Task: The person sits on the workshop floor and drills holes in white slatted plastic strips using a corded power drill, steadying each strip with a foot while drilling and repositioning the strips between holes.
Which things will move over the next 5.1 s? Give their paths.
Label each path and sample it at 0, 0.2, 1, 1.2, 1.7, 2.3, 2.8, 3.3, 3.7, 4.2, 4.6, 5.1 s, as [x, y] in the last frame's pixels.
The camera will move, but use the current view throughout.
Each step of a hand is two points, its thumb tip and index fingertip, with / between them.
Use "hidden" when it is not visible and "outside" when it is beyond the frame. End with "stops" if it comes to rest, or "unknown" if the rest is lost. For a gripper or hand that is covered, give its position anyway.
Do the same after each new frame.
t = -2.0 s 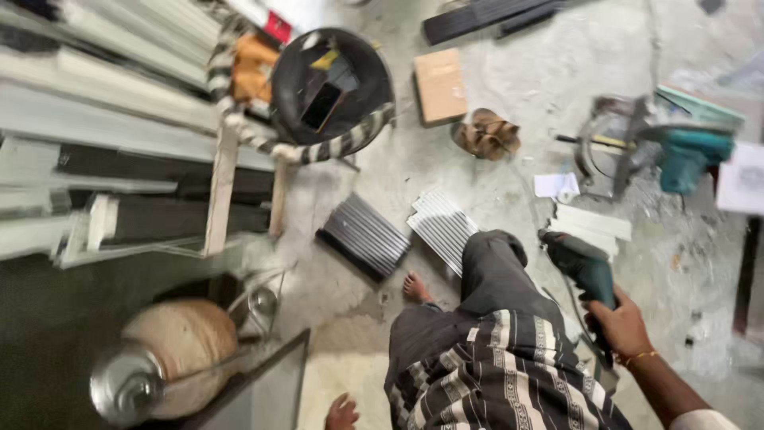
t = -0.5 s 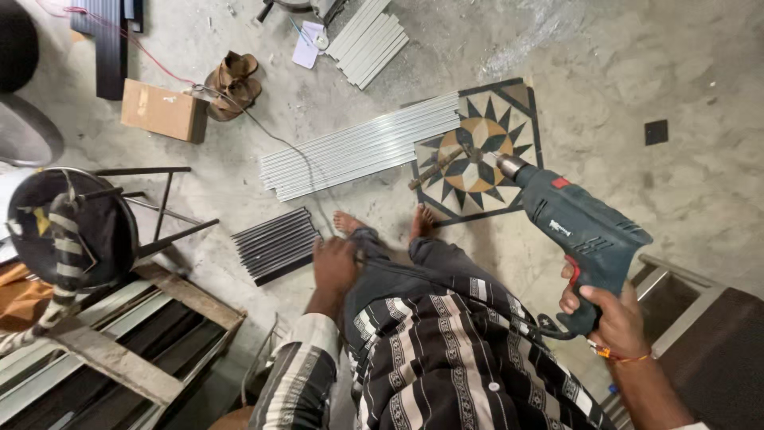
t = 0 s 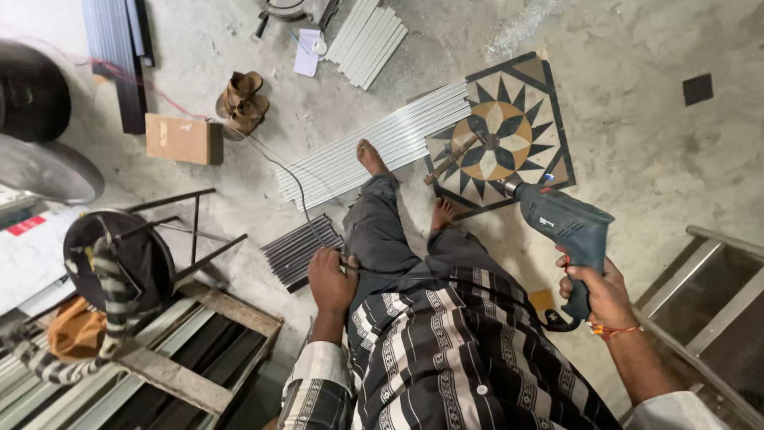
dark teal corded power drill: [566, 225] [553, 217] [430, 182] [425, 182] [423, 176] [422, 175] [420, 168] stops
left hand: [351, 259]/[341, 260] [349, 237]/[339, 237] [421, 174]/[416, 188] [427, 180]/[413, 187] [417, 178]/[409, 177] [414, 176]/[407, 178] [410, 166]/[405, 174] [406, 166]/[405, 178] [403, 167]/[407, 180] [403, 163]/[404, 169] stops
right hand: [572, 268]/[564, 249] [556, 260]/[552, 242] [438, 212]/[442, 175] [436, 212]/[435, 178] [430, 207]/[434, 174] [429, 206]/[433, 173] [433, 184]/[430, 165] [429, 183]/[426, 165] [429, 179]/[425, 162] [426, 182]/[423, 164] stops

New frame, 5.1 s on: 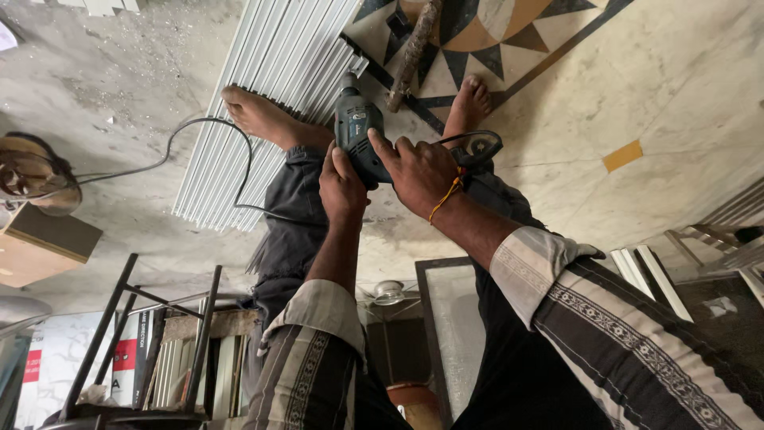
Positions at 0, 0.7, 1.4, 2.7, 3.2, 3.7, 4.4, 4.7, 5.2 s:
left hand: [335, 148]/[338, 137] [344, 137]/[338, 133] [355, 134]/[350, 133] [344, 148]/[338, 137] [354, 161]/[338, 145] [360, 156]/[342, 139] [377, 158]/[351, 139] [380, 156]/[354, 138] [364, 142]/[342, 128]
right hand: [396, 160]/[374, 128] [405, 154]/[380, 120] [414, 143]/[386, 116] [410, 167]/[382, 134] [378, 182]/[371, 134] [383, 180]/[375, 134] [388, 173]/[386, 132] [387, 173]/[389, 130] [382, 164]/[375, 122]

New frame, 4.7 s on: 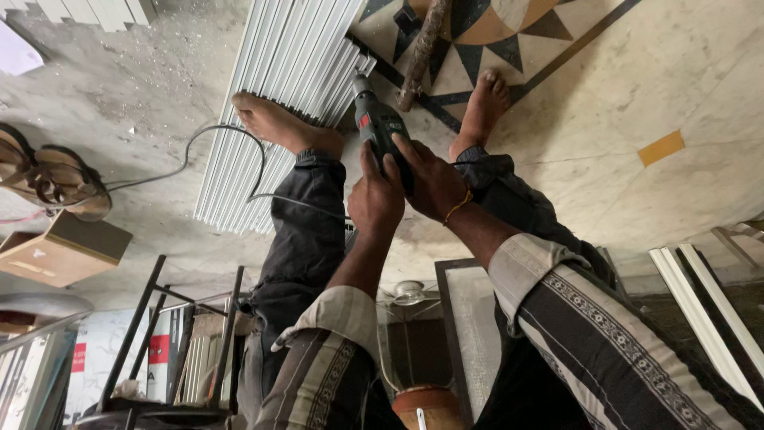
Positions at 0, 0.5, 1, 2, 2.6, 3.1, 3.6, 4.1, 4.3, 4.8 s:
dark teal corded power drill: [380, 127] [371, 120] [361, 125] [358, 120] [351, 114] [353, 113] [357, 112] [357, 120] [353, 115] [353, 113]
left hand: [391, 158]/[364, 140] [373, 145]/[351, 130] [356, 154]/[337, 136] [352, 145]/[334, 129] [333, 129]/[327, 124] [330, 128]/[329, 122] [336, 132]/[334, 123] [338, 144]/[333, 132] [335, 137]/[330, 126] [336, 135]/[329, 123]
right hand: [399, 175]/[399, 131] [393, 167]/[383, 124] [382, 181]/[371, 131] [378, 176]/[368, 125] [371, 167]/[354, 116] [372, 155]/[350, 112] [378, 153]/[355, 115] [384, 165]/[355, 124] [380, 165]/[353, 118] [381, 163]/[353, 114]

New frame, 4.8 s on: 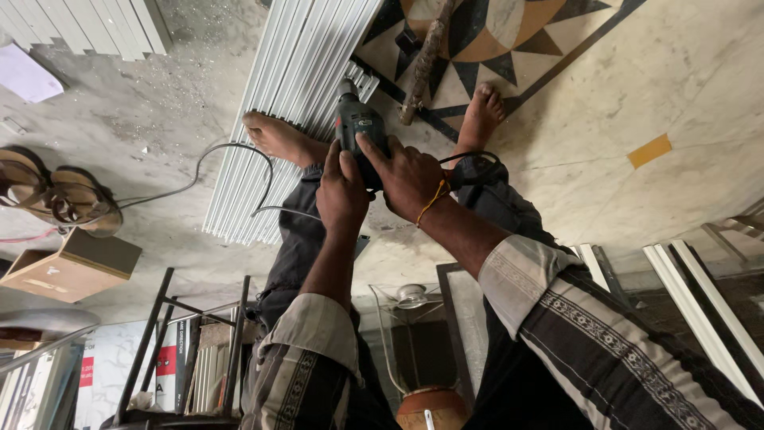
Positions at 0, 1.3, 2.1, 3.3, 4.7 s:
dark teal corded power drill: [359, 130] [359, 126] [413, 182] [450, 164] [414, 30]
left hand: [345, 152]/[336, 140] [339, 147]/[351, 151] [393, 225]/[370, 196] [448, 134]/[428, 129] [394, 61]/[374, 51]
right hand: [386, 176]/[361, 132] [383, 157]/[351, 129] [466, 269]/[442, 184] [517, 254]/[501, 178] [442, 96]/[443, 21]

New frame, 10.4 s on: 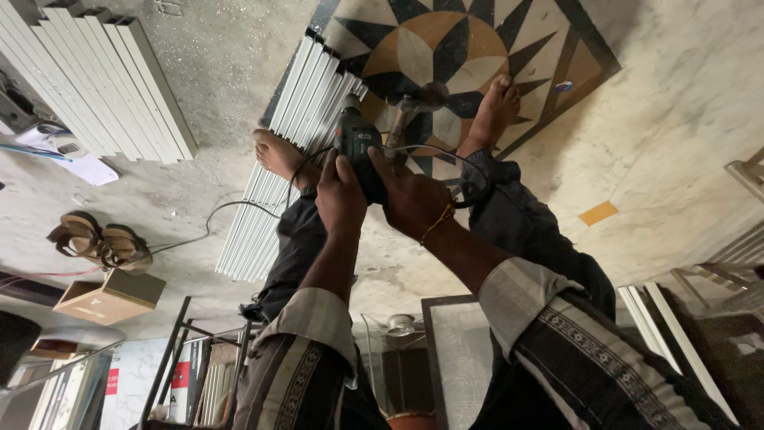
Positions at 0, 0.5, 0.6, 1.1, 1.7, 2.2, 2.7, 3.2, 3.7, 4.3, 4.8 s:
dark teal corded power drill: [359, 146] [358, 146] [359, 143] [351, 145] [350, 143] [350, 141] [348, 137] [338, 154] [337, 147] stops
left hand: [341, 156]/[334, 148] [340, 151]/[334, 144] [340, 147]/[334, 138] [332, 157]/[325, 147] [330, 155]/[324, 147] [328, 150]/[323, 142] [325, 146]/[323, 138] [318, 162]/[313, 152] [316, 158]/[311, 148] [315, 156]/[310, 146] [314, 151]/[309, 142]
right hand: [381, 191]/[375, 143] [382, 187]/[370, 138] [380, 185]/[371, 133] [381, 197]/[366, 146] [375, 193]/[364, 141] [374, 187]/[361, 137] [375, 181]/[359, 136] [369, 194]/[353, 146] [367, 195]/[350, 146] [361, 194]/[349, 145] [361, 189]/[349, 140]

